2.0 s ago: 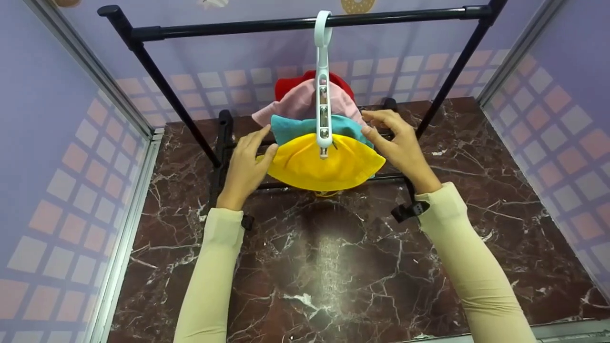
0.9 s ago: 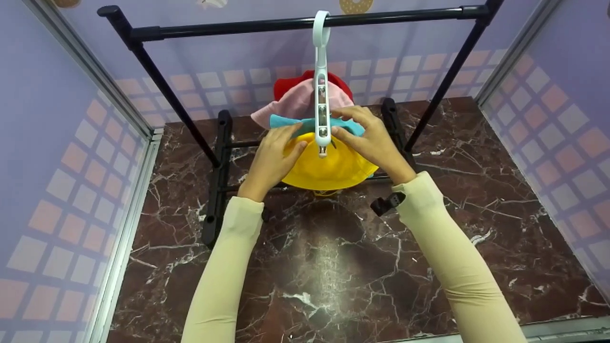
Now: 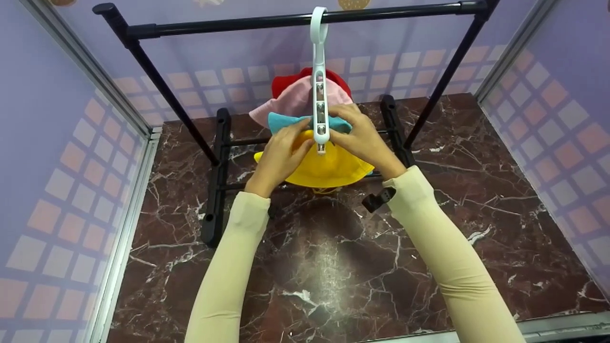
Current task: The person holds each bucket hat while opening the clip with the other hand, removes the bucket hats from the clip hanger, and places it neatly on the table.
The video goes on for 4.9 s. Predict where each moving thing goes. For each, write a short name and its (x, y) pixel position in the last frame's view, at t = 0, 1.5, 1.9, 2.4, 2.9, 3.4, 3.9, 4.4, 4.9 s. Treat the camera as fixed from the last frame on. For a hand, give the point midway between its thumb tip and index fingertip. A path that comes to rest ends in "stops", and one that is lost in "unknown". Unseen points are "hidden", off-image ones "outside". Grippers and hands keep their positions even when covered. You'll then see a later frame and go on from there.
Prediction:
left hand: (310, 126) (313, 136) (314, 136) (315, 137) (315, 137) (316, 139) (315, 141) stops

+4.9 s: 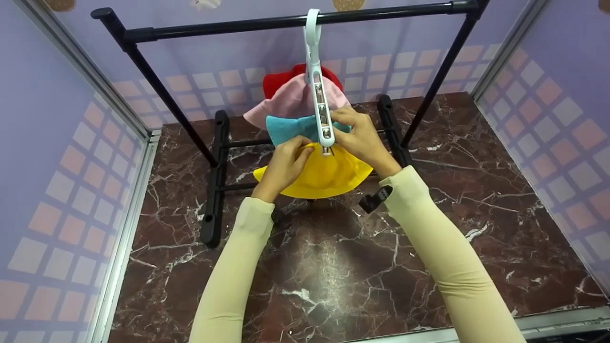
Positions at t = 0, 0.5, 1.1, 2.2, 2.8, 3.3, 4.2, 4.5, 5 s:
yellow bucket hat: (315, 173) (315, 174) (314, 175) (309, 175) (301, 176) (285, 179) (261, 184) (252, 186) (238, 187)
turquoise bucket hat: (310, 129) (310, 129) (310, 129) (310, 129) (310, 129) (320, 141) stops
left hand: (311, 144) (310, 145) (308, 146) (299, 149) (289, 149) (269, 153) (231, 160) (219, 163) (199, 167)
right hand: (319, 118) (318, 120) (321, 115) (333, 121) (344, 121) (351, 123) (356, 125) stops

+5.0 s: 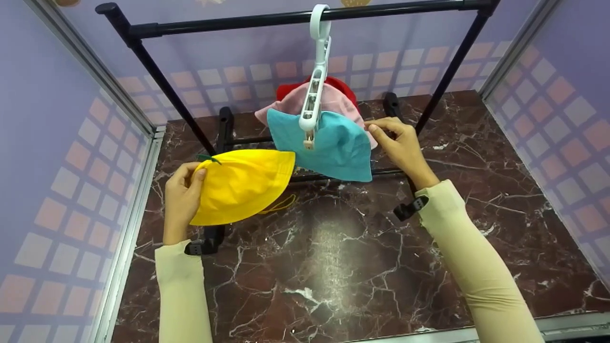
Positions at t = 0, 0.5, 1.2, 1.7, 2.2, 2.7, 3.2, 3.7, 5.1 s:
yellow bucket hat: (241, 185) (221, 183) (196, 189) (187, 196) (184, 197) (181, 202) (183, 208) stops
left hand: (203, 164) (179, 168) (156, 178) (144, 186) (140, 193) (143, 207) (151, 218) (162, 222) (160, 224)

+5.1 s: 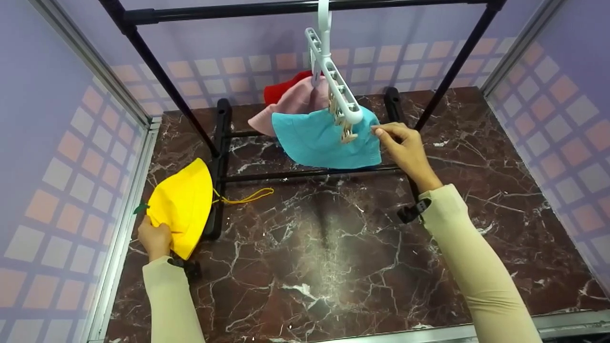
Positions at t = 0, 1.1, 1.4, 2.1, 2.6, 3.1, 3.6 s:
yellow bucket hat: (182, 205) (185, 200) (186, 199) (186, 196) stops
left hand: (156, 219) (162, 207) (163, 204) (168, 203) (166, 196) (177, 163) (209, 144)
right hand: (371, 127) (371, 127) (370, 127) (371, 128) (375, 126) (374, 122) (374, 111)

